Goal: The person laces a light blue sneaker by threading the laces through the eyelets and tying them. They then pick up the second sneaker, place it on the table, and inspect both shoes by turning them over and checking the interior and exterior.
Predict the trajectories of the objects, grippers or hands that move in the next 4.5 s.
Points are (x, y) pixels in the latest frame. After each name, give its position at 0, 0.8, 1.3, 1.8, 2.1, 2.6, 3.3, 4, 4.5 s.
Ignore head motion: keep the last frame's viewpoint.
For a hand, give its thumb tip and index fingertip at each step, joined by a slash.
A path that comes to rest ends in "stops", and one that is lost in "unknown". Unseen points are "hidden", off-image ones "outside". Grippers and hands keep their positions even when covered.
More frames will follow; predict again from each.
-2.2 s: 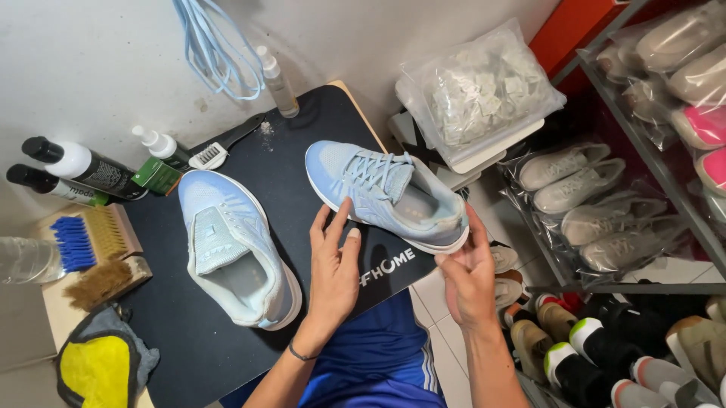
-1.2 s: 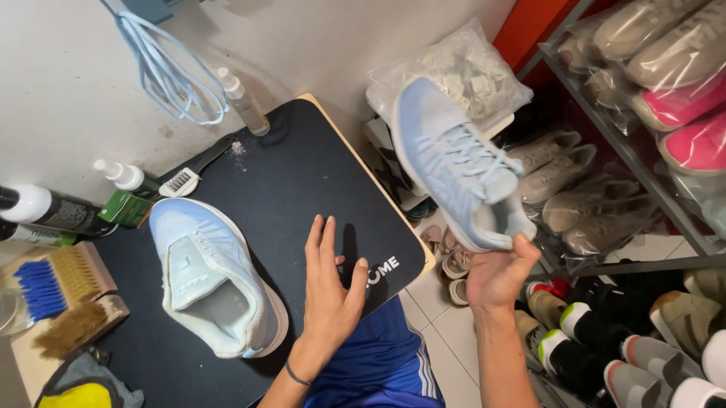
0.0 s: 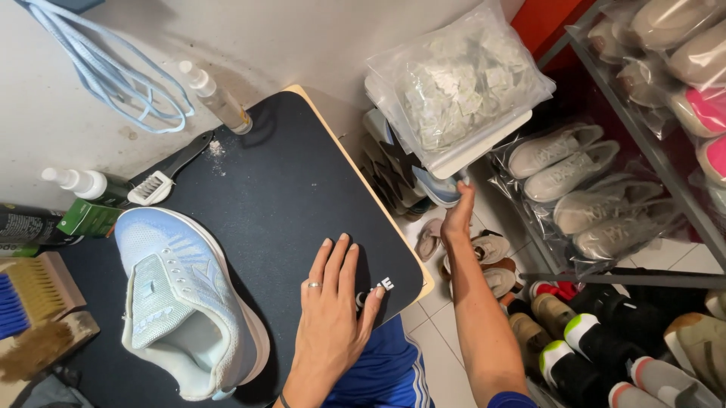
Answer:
light blue sneaker with laces: (425, 176) (410, 160) stops
light blue sneaker without laces: (187, 304) (187, 304) (187, 304) (176, 279) (156, 277) (157, 286) (148, 279) (136, 285) (136, 286)
left hand: (380, 289)/(355, 249) (321, 341)/(315, 304) (44, 349)/(55, 325) (1, 287)/(25, 249) outside/(76, 249) outside/(115, 271) outside/(100, 251) outside/(124, 246) (39, 283)/(137, 236)
right hand: (461, 185)/(459, 175) (480, 202)/(476, 205) (187, 267)/(179, 260) (96, 204)/(121, 193) (89, 189)/(102, 206) (71, 236)/(93, 205) (79, 262)/(104, 218) (79, 247)/(82, 228) (69, 262)/(75, 230)

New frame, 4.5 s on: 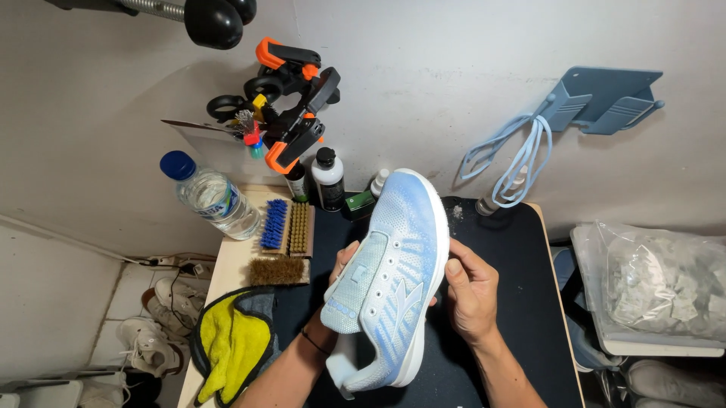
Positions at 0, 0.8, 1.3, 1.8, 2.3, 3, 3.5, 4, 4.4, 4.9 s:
light blue sneaker without laces: (386, 281) (386, 284) (383, 281) (382, 266) (385, 262) (385, 259) (394, 257) (414, 249) (413, 257) (427, 259)
left hand: (355, 243)/(420, 252) (359, 242)/(385, 251) (352, 239)/(370, 249) (331, 233)/(347, 233) (349, 236)/(366, 232) (357, 224)/(389, 218) (362, 232)/(394, 225) (389, 265)/(407, 234) (404, 280)/(402, 234) (418, 282)/(401, 259)
right hand: (450, 264)/(434, 237) (434, 275)/(431, 250) (431, 273)/(431, 247) (420, 277)/(419, 238) (410, 291)/(416, 235) (415, 278)/(414, 234) (424, 337)/(426, 267) (442, 323)/(441, 263) (466, 327)/(432, 245) (446, 272)/(435, 219)

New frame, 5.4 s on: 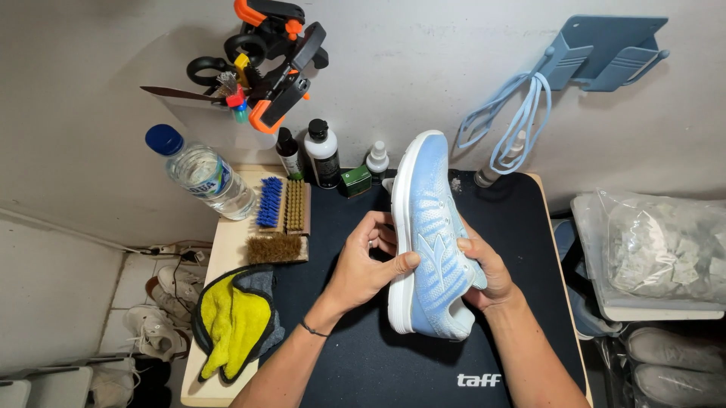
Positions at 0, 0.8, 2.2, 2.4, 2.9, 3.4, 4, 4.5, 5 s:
light blue sneaker without laces: (431, 238) (404, 235) (419, 225) (426, 228) (431, 296) (397, 322) (389, 314) (389, 311) (390, 308)
left hand: (419, 258)/(401, 227) (376, 226)/(384, 212) (296, 208)/(355, 183) (333, 226)/(375, 191) (411, 252)/(398, 265) (405, 243)/(412, 219) (398, 237)/(402, 216) stops
right hand: (452, 241)/(432, 199) (476, 226)/(427, 233) (515, 233)/(500, 186) (522, 218)/(516, 176) (488, 216)/(457, 184) (438, 242)/(409, 204) (423, 244)/(408, 210) (427, 240)/(412, 208) (427, 240)/(413, 206)

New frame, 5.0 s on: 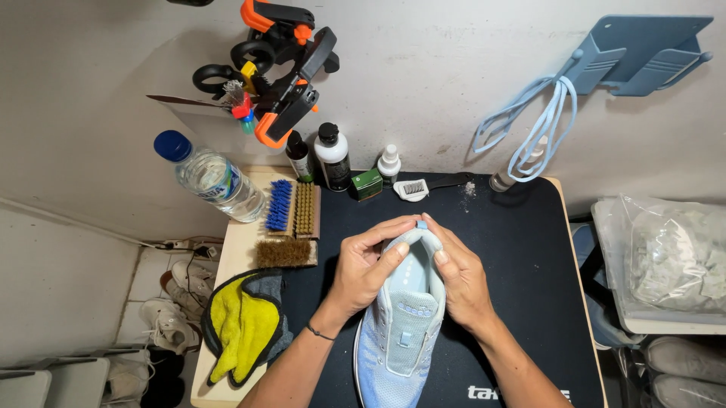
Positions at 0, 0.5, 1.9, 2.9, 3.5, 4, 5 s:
light blue sneaker without laces: (400, 321) (402, 318) (405, 312) (404, 318) (410, 296) (427, 280) (419, 288)
left hand: (409, 248)/(415, 222) (412, 242)/(416, 220) (402, 229)/(411, 225) (423, 251)/(438, 237) (428, 319)/(418, 253) (417, 312)/(407, 239) (354, 217)/(368, 219)
right hand: (441, 251)/(426, 214) (440, 250)/(426, 214) (460, 235)/(440, 208) (470, 219)/(438, 221) (499, 211)/(465, 221) (503, 225)/(476, 208) (452, 273)/(409, 245)

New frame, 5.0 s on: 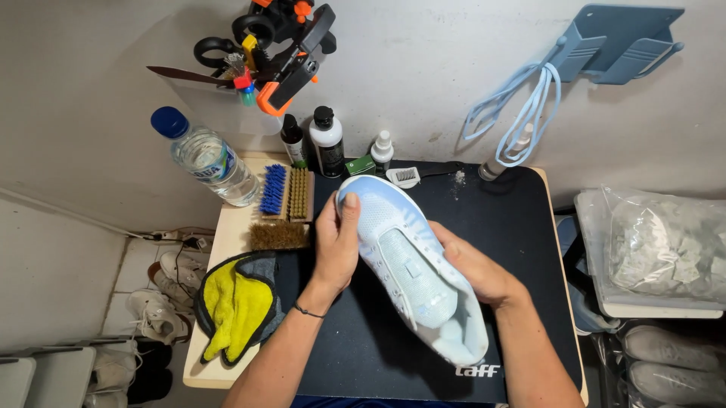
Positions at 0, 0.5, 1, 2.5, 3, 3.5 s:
light blue sneaker without laces: (411, 267) (396, 268) (397, 281) (387, 298) (392, 304) (392, 304)
left hand: (349, 197)/(363, 200) (358, 195)/(369, 177) (377, 202)/(380, 180) (367, 226)/(373, 205) (373, 214)/(374, 219) (368, 202)/(358, 225)
right hand: (444, 247)/(403, 225) (427, 231)/(396, 228) (431, 224)/(409, 239) (417, 220)/(404, 212) (417, 222)/(405, 219) (427, 219)/(426, 246)

